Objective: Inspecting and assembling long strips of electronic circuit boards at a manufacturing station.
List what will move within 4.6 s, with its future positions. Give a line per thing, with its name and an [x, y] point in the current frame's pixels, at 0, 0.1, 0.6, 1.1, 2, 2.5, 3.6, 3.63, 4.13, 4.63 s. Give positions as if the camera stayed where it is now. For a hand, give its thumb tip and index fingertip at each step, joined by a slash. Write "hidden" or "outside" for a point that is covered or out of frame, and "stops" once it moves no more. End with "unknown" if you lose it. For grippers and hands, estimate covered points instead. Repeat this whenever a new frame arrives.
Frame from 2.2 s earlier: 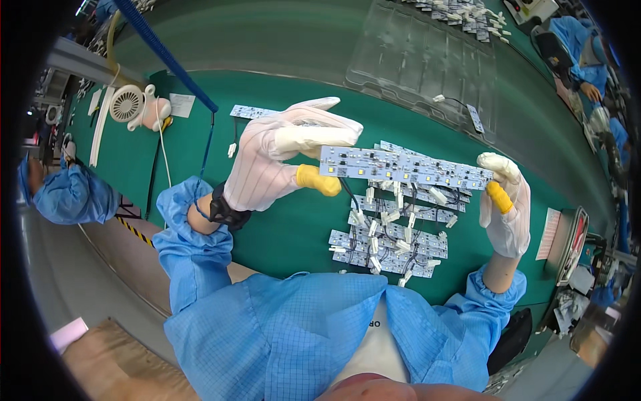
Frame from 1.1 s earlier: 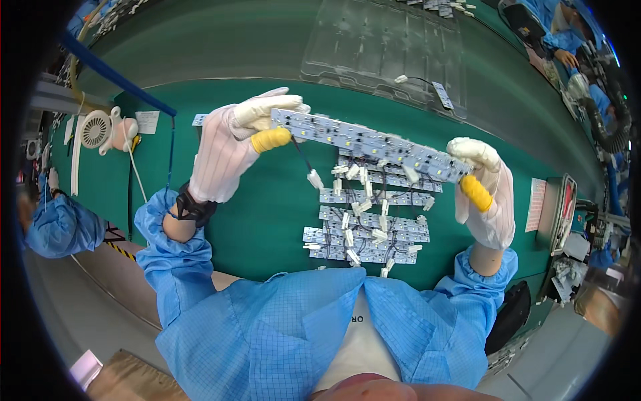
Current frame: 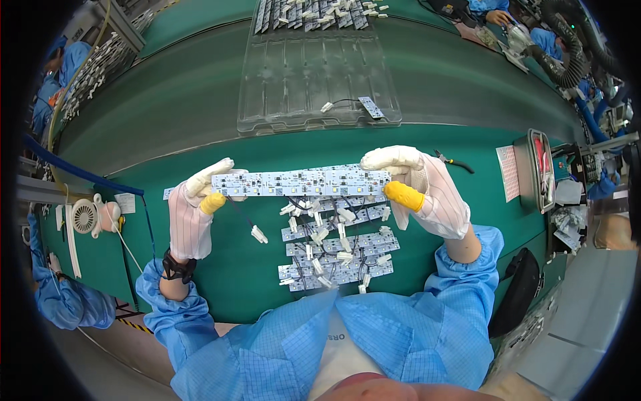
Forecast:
long LED circuit board strip: [301, 183] [299, 184] [299, 186] [298, 187] [301, 182] [301, 192] [305, 173] [307, 177] [299, 177] [214, 166]
left hand: [224, 194]/[229, 161] [224, 195]/[228, 162] [218, 193]/[226, 162] [231, 216]/[231, 174] [237, 211]/[235, 177] [228, 181]/[229, 160] [227, 183]/[231, 170] [226, 182]/[230, 168] [213, 184]/[232, 175] [161, 173]/[170, 168]
right hand: [387, 190]/[368, 161] [386, 191]/[367, 163] [390, 195]/[367, 163] [404, 181]/[374, 146] [395, 171]/[376, 146] [401, 212]/[360, 170] [409, 184]/[375, 161] [407, 187]/[372, 163] [413, 165]/[376, 159] [371, 127]/[372, 98]

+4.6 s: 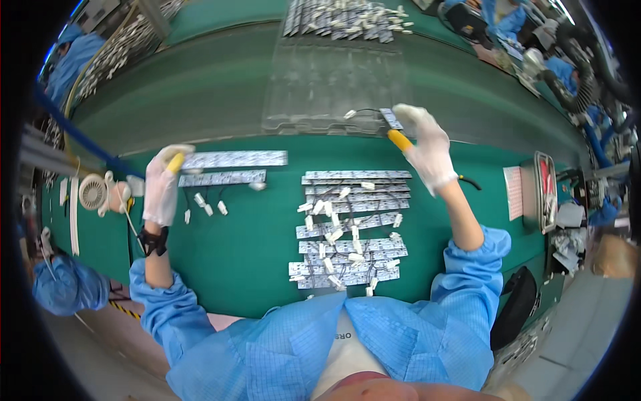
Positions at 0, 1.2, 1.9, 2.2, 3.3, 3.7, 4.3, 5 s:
short LED circuit board with connector: [391, 118] [341, 207] [343, 206] [336, 205] [337, 210] [336, 209] [330, 200] [212, 158]
left hand: [184, 157]/[192, 153] [321, 234]/[323, 190] [321, 228]/[321, 185] [320, 226]/[317, 184] [317, 223]/[315, 183] [315, 230]/[312, 183] [289, 215]/[305, 194] [198, 150]/[201, 136]
right hand: [393, 137]/[395, 110] [361, 220]/[349, 184] [368, 224]/[354, 181] [365, 222]/[350, 181] [363, 240]/[350, 193] [365, 229]/[350, 188] [390, 199]/[351, 190] [398, 168]/[391, 161]

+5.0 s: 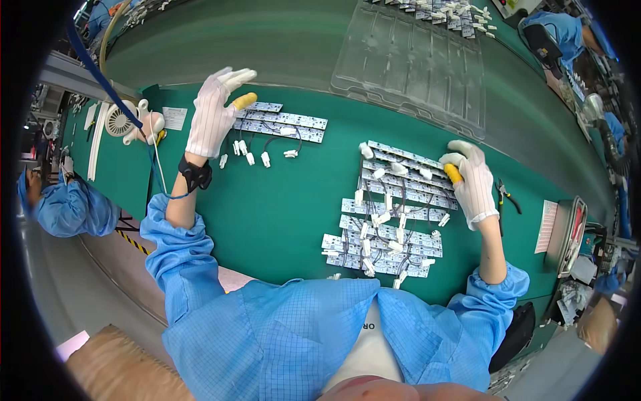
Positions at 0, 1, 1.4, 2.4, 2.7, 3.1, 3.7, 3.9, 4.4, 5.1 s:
long LED circuit board strip: [406, 153] [402, 183] [407, 175] [406, 165] [415, 174] [414, 179] [412, 178] [401, 174] [400, 164] [396, 161]
left hand: [248, 95]/[254, 81] [350, 182]/[361, 155] [351, 170]/[365, 155] [322, 171]/[316, 126] [336, 191]/[346, 149] [344, 206]/[346, 150] [337, 184]/[339, 145] [326, 175]/[324, 133] [309, 168]/[310, 118] [316, 165]/[315, 116]
right hand: [453, 167]/[448, 157] [481, 197]/[478, 150] [477, 173]/[493, 148] [489, 189]/[476, 159] [515, 211]/[489, 155] [511, 217]/[489, 160] [517, 223]/[489, 168] [486, 196]/[472, 167] [479, 193]/[470, 171] [475, 189]/[466, 166]

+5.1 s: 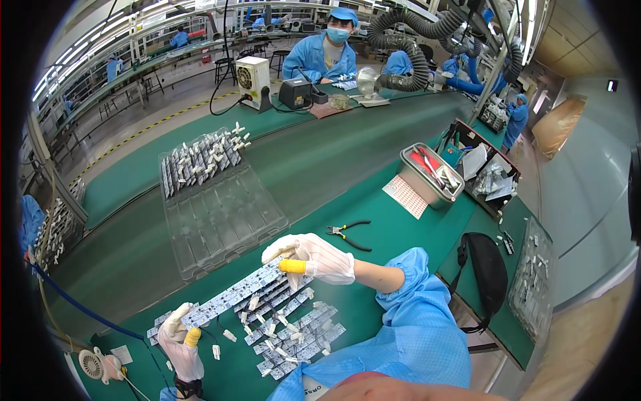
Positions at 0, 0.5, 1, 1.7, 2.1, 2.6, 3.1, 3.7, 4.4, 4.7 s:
left hand: [197, 329]/[183, 304] [190, 326]/[175, 299] [190, 338]/[175, 310] [214, 339]/[197, 317] [226, 339]/[210, 315] [213, 331]/[200, 311] [213, 333]/[200, 310] [199, 323]/[188, 303] [199, 324]/[186, 301] [217, 336]/[200, 310]
right hand: [282, 267]/[268, 260] [280, 268]/[268, 260] [278, 272]/[265, 265] [287, 265]/[273, 256] [287, 262]/[278, 248] [291, 261]/[278, 248] [293, 262]/[279, 250] [292, 272]/[277, 258] [285, 268]/[276, 251] [291, 266]/[277, 248]

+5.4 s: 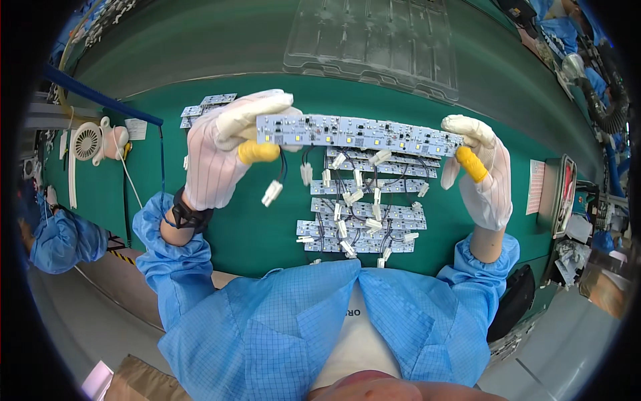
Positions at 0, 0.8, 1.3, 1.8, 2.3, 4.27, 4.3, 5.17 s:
long LED circuit board strip: [361, 133] [370, 134] [370, 133] [392, 130] [363, 128] [400, 148] [402, 148] [236, 91]
left hand: [280, 147]/[283, 97] [273, 120]/[279, 84] [270, 138]/[275, 116] [259, 111]/[279, 96] [268, 123]/[286, 95] [266, 120]/[297, 119] [265, 120]/[296, 119] [179, 87]/[186, 72]
right hand: [469, 155]/[452, 122] [464, 182]/[442, 136] [487, 159]/[447, 121] [479, 169]/[439, 141] [453, 158]/[429, 129] [489, 166]/[423, 128] [486, 170]/[421, 129] [430, 160]/[421, 118]

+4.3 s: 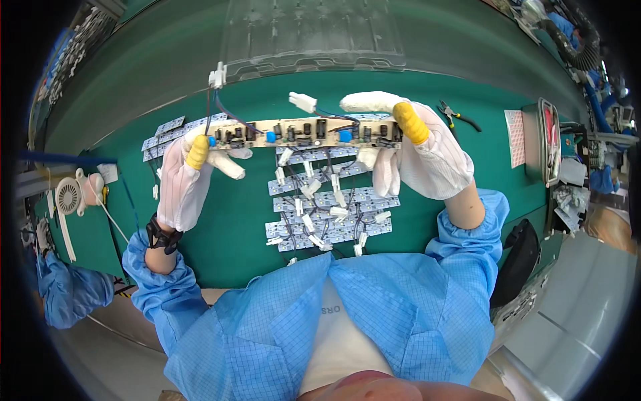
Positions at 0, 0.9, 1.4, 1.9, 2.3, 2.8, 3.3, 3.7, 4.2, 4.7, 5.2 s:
long LED circuit board strip: [181, 131] [181, 131] [173, 106] [133, 47] [116, 69] stops
short LED circuit board with connector: [170, 125] [170, 125] [160, 108] [133, 86] [111, 68] stops
long LED circuit board strip: [304, 132] [184, 113] [165, 94] [117, 58] [107, 74] stops
long LED circuit board strip: [160, 150] [160, 150] [178, 115] [139, 39] [122, 66] stops
long LED circuit board strip: [310, 129] [310, 129] [331, 118] [331, 114] [286, 139] [287, 131] [285, 135] [289, 132] [296, 134] [311, 135] [311, 123]
left hand: [199, 138]/[236, 127] [135, 123]/[139, 107] [167, 133]/[154, 106] [158, 69]/[156, 43] [207, 136]/[265, 120] [225, 171]/[241, 122] [237, 178]/[233, 129] [232, 169]/[226, 125] [223, 166]/[220, 121] [209, 146]/[212, 108] [207, 143]/[212, 107]
right hand: [435, 130]/[359, 104] [371, 135]/[359, 93] [386, 121]/[379, 109] [390, 113]/[381, 106] [376, 125]/[375, 102] [399, 106]/[388, 91] [423, 110]/[401, 86] [425, 118]/[402, 95] [415, 126]/[403, 99] [414, 140]/[395, 109] [455, 154]/[395, 96]

